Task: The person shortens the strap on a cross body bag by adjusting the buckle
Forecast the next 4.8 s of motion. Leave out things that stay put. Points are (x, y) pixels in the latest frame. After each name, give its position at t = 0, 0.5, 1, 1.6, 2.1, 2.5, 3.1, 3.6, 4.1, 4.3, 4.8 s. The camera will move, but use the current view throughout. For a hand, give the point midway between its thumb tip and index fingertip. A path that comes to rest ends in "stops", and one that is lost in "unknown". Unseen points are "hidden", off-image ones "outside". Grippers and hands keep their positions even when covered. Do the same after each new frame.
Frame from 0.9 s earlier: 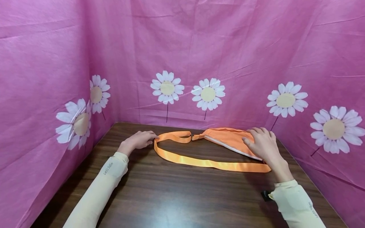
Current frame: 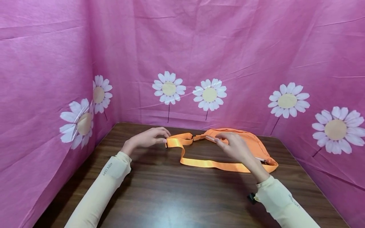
orange cross body bag: (246, 139) (238, 143) (238, 144) (241, 144) (247, 146) (251, 148) stops
left hand: (171, 142) (179, 142) (181, 140) (189, 138) (198, 130) (203, 132) (203, 134) (204, 136) (206, 140) (206, 139) (207, 136)
right hand: (218, 140) (193, 141) (187, 146) (198, 137) (208, 132) (212, 134) (211, 133) (210, 135) (210, 136) stops

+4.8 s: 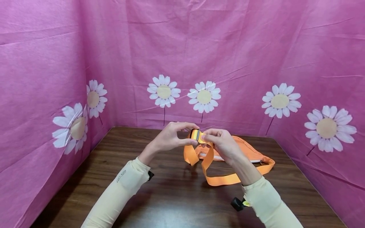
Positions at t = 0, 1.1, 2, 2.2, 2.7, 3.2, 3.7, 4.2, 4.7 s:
orange cross body bag: (244, 148) (243, 148) (220, 156) (220, 156) (220, 157) stops
left hand: (201, 137) (199, 133) (203, 131) (205, 132) (206, 129) (204, 125) (204, 127) (206, 129) (209, 133)
right hand: (205, 138) (205, 136) (208, 133) (209, 133) (211, 131) (211, 134) (213, 132) (211, 132) (210, 134)

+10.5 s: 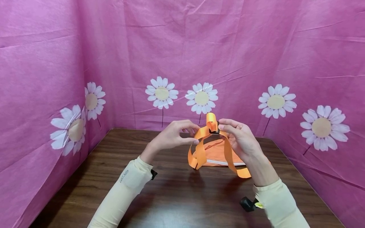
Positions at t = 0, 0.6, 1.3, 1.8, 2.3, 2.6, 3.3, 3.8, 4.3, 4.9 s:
left hand: (203, 138) (200, 138) (199, 139) (198, 140) (205, 135) (208, 134) (206, 134) (205, 129) (207, 134) (204, 128)
right hand: (222, 124) (230, 120) (239, 117) (238, 117) (224, 123) (215, 128) (214, 128) (213, 131) (212, 134) (213, 131)

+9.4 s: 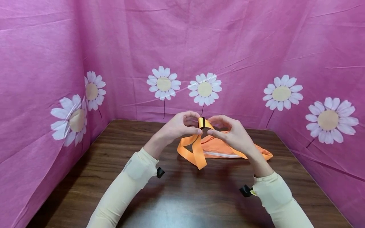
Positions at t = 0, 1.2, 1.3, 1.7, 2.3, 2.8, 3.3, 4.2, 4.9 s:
left hand: (206, 127) (207, 123) (207, 122) (210, 116) (213, 110) (208, 107) (207, 108) (210, 113) (207, 109)
right hand: (213, 127) (212, 125) (213, 124) (216, 122) (220, 113) (219, 118) (216, 115) (219, 119) (214, 120)

